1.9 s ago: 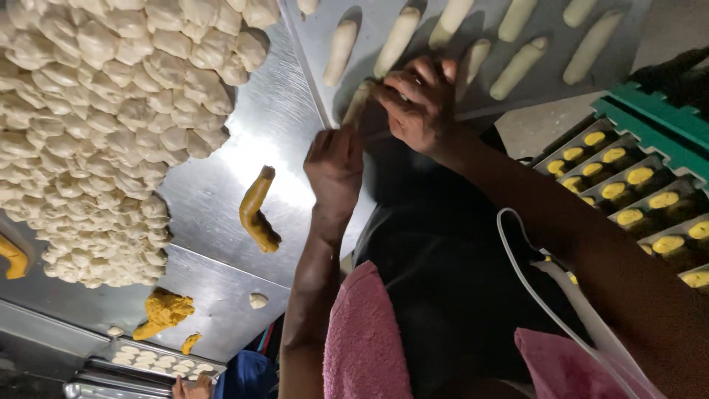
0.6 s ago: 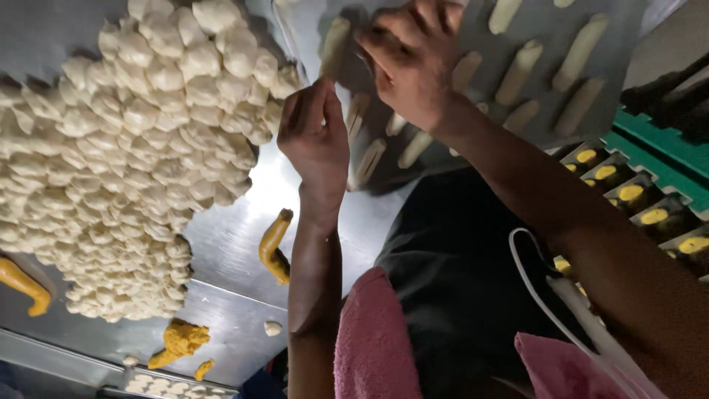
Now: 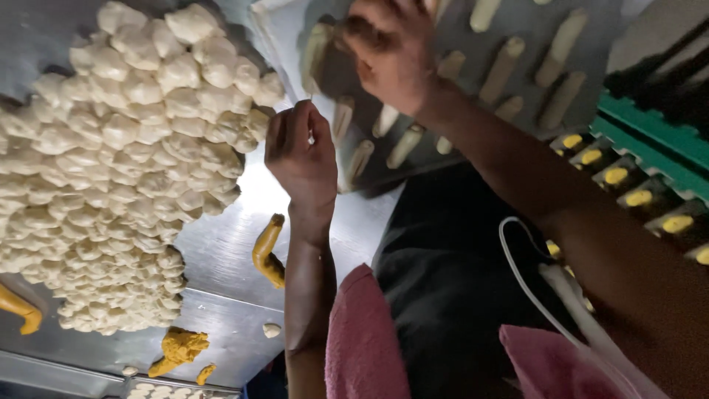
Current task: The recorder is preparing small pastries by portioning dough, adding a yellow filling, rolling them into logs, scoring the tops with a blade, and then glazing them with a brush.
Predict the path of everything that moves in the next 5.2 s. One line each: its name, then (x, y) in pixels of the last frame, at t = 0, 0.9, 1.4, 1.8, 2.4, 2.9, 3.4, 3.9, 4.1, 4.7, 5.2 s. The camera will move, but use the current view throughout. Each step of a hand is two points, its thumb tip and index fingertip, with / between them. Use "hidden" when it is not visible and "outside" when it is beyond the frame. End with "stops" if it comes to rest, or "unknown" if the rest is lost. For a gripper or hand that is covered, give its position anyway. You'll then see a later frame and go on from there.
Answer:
small razor blade: hidden (381, 88) hidden hidden hidden hidden hidden hidden hidden (502, 45) hidden
left hand: (314, 109)/(314, 103) (380, 100)/(384, 93) (410, 115)/(412, 106) (415, 158)/(419, 151) (426, 163)/(429, 162) (480, 115)/(485, 113) (469, 102)/(476, 95) (470, 111)/(473, 108) (477, 58)/(486, 52) (490, 69)/(499, 61) (513, 45)/(521, 39)
right hand: (364, 45)/(353, 37) (428, 31)/(419, 26) (445, 103)/(431, 93) (447, 110)/(447, 102) (462, 122)/(461, 117) (496, 101)/(495, 88) (510, 75)/(511, 65) (512, 63)/(502, 54) (525, 34)/(520, 20) (555, 1)/outside (532, 27)/(538, 5)

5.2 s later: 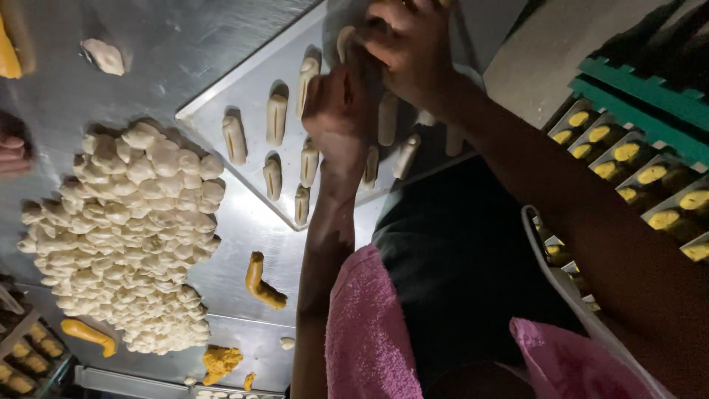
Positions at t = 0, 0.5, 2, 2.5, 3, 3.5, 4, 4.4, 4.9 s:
metal baking tray of dough logs: (343, 116) (343, 116) (343, 116) (343, 116) (343, 116) (343, 116) (343, 116) (312, 140) (318, 122)
small razor blade: hidden hidden hidden hidden hidden hidden hidden (302, 275) (203, 377)
left hand: (352, 77)/(352, 73) (380, 72)/(380, 61) (398, 152)/(398, 152) (399, 170)/(401, 166) (369, 158)/(371, 150) (358, 165)/(356, 161) (368, 160)/(368, 157) (321, 242)/(317, 233) (280, 250)/(281, 243)
right hand: (376, 51)/(362, 37) (428, 24)/(410, 15) (429, 111)/(414, 108) (414, 120)/(415, 114) (388, 144)/(379, 134) (382, 133)/(381, 123) (392, 126)/(379, 113) (437, 94)/(448, 85) (443, 134)/(452, 122)

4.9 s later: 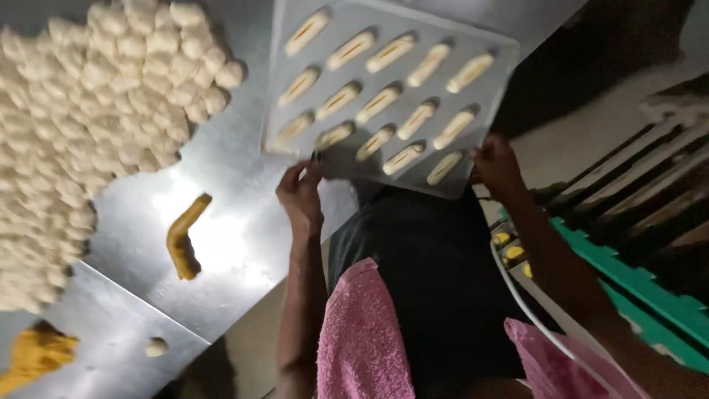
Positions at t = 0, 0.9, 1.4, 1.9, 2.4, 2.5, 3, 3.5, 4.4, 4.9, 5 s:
metal baking tray of dough logs: (382, 98) outside outside outside (345, 43) (324, 60) outside stops
small razor blade: (316, 157) (53, 334) (5, 325) (68, 313) outside stops
red plastic handled pot of glaze: hidden outside outside outside outside outside outside outside (214, 30) (209, 34) (215, 35)
yellow-handled brush: hidden hidden hidden hidden hidden hidden outside outside outside (293, 3) outside
left hand: (311, 165)/(313, 161) (241, 233)/(243, 231) (147, 265)/(154, 262) (136, 285)/(134, 299) (245, 158)/(240, 153) (266, 142)/(260, 141) outside outside (227, 70)/(226, 73) (233, 69)/(229, 67) (236, 72)/(234, 70)
right hand: (469, 153)/(476, 150) (393, 177)/(392, 182) (250, 163)/(255, 165) (268, 182)/(272, 183) (399, 108)/(406, 98) (419, 106)/(435, 87) (420, 80)/(441, 66) (431, 54)/(450, 44) (254, 10)/outside (236, 10)/outside (245, 9)/outside

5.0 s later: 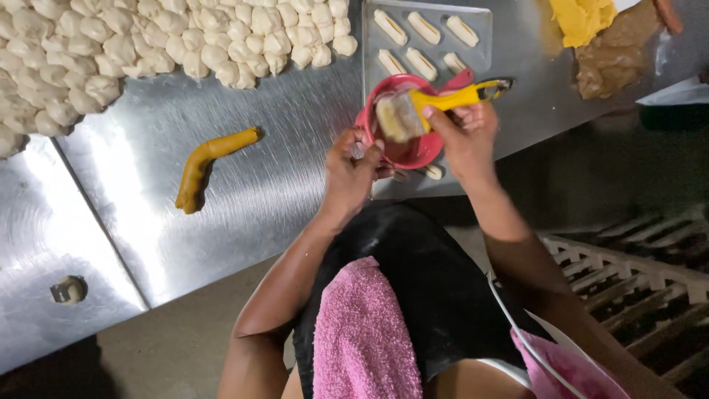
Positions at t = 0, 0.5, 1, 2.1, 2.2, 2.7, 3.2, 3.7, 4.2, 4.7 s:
red plastic handled pot of glaze: (404, 122) (401, 119) (235, 129) (151, 199) (153, 190) (155, 191) (159, 192) (167, 182) (163, 188) (184, 174)
yellow-handled brush: (434, 103) (421, 99) (403, 67) (354, 20) (338, 89) (361, 122) (373, 32) (329, 163) outside (298, 183)
left hand: (379, 145)/(373, 140) (377, 140)/(372, 132) (238, 163)/(236, 168) (163, 235)/(160, 241) (164, 227)/(161, 233) (163, 228)/(159, 234) (166, 230)/(162, 235) (173, 218)/(170, 222) (171, 225)/(167, 231) (185, 215)/(182, 220)
right hand: (429, 110)/(440, 95) (422, 112)/(434, 100) (388, 69)/(399, 54) (344, 36)/(349, 31) (333, 97)/(328, 98) (345, 137)/(348, 126) (367, 47)/(367, 42) (320, 171)/(317, 156) outside (295, 187)/(284, 170)

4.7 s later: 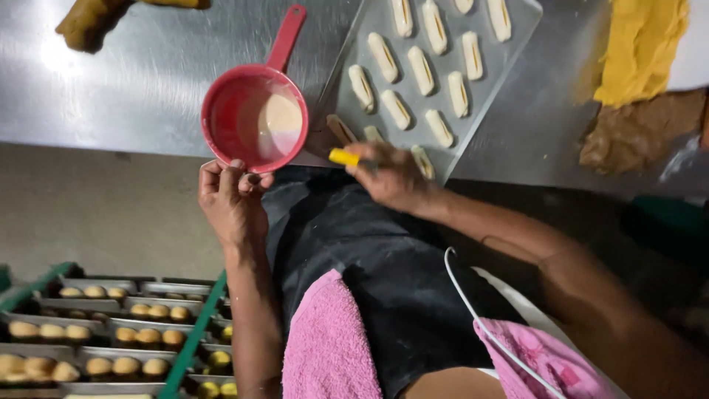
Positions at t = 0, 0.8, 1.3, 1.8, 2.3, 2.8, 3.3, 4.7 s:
red plastic handled pot of glaze: (255, 119) (303, 140) (300, 128) (304, 116) (306, 109) (307, 109) (305, 117) (312, 116)
yellow-handled brush: (348, 158) (485, 12) (548, 36) (580, 54) outside (561, 108) (475, 41) (486, 90)
left hand: (234, 162)/(227, 166) (255, 148)/(256, 151) (250, 136)/(252, 131) (256, 128)/(257, 123) (259, 121)/(259, 120) (259, 121)/(262, 118) (258, 125)/(261, 126) (270, 121)/(268, 122)
right hand: (355, 164)/(353, 144) (487, 5)/(502, 6) (538, 47)/(543, 50) (574, 53)/(592, 53) outside (550, 99)/(563, 99) (469, 49)/(479, 41) (478, 95)/(492, 90)

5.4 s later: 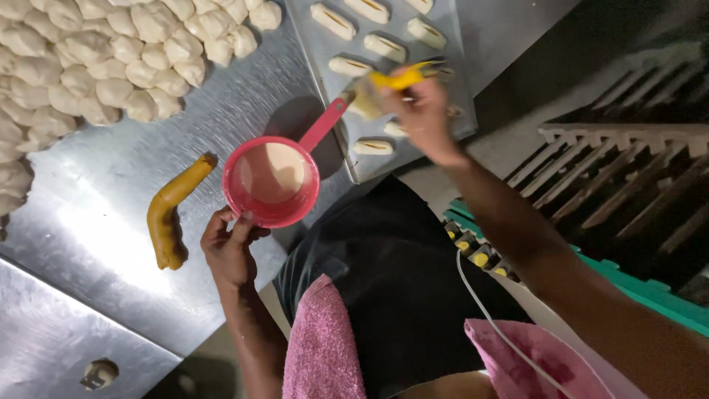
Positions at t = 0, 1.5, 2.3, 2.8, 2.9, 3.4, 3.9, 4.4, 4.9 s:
red plastic handled pot of glaze: (270, 182) (256, 169) (260, 169) (258, 169) (261, 171) (282, 166) (275, 165) (87, 206) outside
yellow-handled brush: (393, 83) (415, 122) (498, 124) (440, 97) (486, 89) (439, 95) (282, 157) (105, 189) outside
left hand: (247, 213)/(246, 215) (235, 207)/(233, 206) (238, 206)/(236, 204) (240, 207)/(237, 208) (241, 209)/(240, 208) (259, 202)/(259, 201) (253, 196)/(252, 197) (97, 262)/(98, 260) outside
right hand: (395, 90)/(402, 76) (410, 123)/(423, 114) (489, 123)/(497, 120) (455, 106)/(461, 92) (487, 96)/(498, 85) (426, 101)/(448, 92) (288, 163)/(289, 144) (253, 153)/(252, 129) (325, 152)/(325, 141)

